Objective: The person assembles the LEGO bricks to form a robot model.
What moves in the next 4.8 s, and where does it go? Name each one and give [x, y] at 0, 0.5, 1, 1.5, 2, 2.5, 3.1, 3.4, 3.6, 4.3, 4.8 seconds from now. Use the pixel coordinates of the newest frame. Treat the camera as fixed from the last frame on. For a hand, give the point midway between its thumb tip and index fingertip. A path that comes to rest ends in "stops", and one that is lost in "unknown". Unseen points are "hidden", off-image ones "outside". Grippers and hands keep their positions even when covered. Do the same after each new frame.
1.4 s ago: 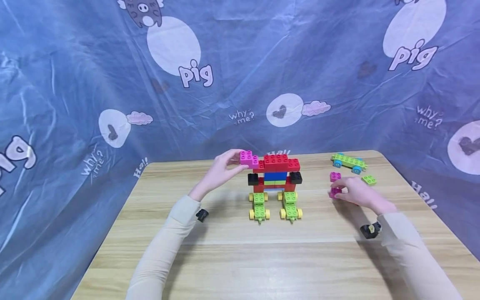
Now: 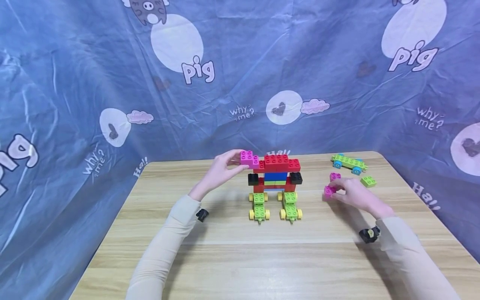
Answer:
pink square brick: [329, 192] [324, 181] [321, 171] [316, 163] [308, 161] [303, 160] [298, 160] stops
right hand: [337, 193] [332, 182] [329, 172] [324, 164] [317, 161] [311, 161] [305, 161] stops

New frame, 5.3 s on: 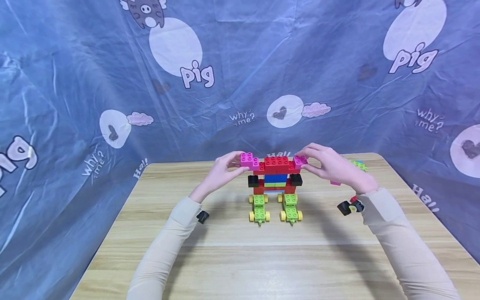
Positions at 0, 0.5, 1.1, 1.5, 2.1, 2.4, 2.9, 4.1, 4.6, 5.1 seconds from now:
left hand: [252, 162] [252, 162] [252, 162] [251, 163] [251, 162] [251, 162] [251, 162] [252, 163] [254, 160] [263, 153]
right hand: [306, 163] [305, 164] [306, 164] [315, 161] [336, 159] [341, 167] [340, 179] [342, 189] [341, 193] [340, 187]

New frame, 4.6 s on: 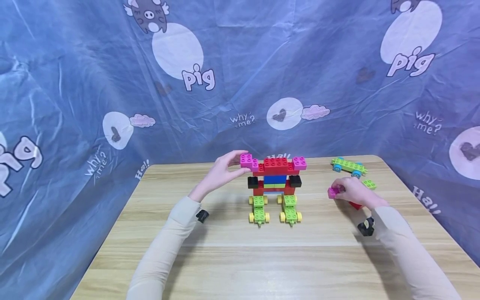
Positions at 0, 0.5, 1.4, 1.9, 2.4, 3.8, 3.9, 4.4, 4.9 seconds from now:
pink square brick: [334, 193] [331, 187] [321, 167] [318, 159] [313, 155] [305, 157] stops
left hand: [253, 161] [262, 154] [297, 161] [302, 162] stops
right hand: [340, 194] [340, 189] [329, 169] [327, 160] [322, 157] [314, 160] stops

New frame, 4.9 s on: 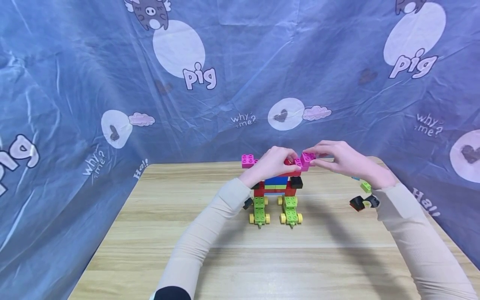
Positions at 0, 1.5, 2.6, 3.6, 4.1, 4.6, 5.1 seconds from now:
left hand: [306, 166] [306, 166] [305, 165] [281, 162] [267, 163] [261, 163] [256, 163]
right hand: [316, 160] [315, 161] [315, 162] [318, 159] [330, 161] [346, 174] [359, 186]

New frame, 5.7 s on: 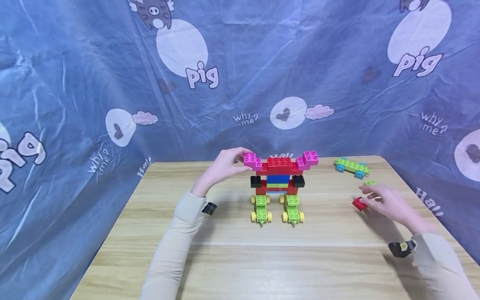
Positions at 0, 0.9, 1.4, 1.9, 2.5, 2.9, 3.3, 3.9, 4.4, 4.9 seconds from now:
red square brick: [360, 203] [361, 202] [360, 198] [357, 184] [350, 162] [338, 151] [323, 145] [301, 149] [288, 152] [283, 155]
right hand: [369, 197] [368, 206] [370, 200] [366, 186] [361, 164] [348, 152] [332, 147] [311, 150] [297, 154] [290, 156]

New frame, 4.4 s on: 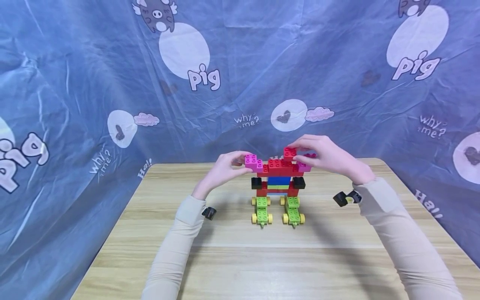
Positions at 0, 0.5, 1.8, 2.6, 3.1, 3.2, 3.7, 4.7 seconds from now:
red square brick: [289, 153] [284, 156] [281, 158] stops
right hand: [298, 156] [291, 158] [286, 161] stops

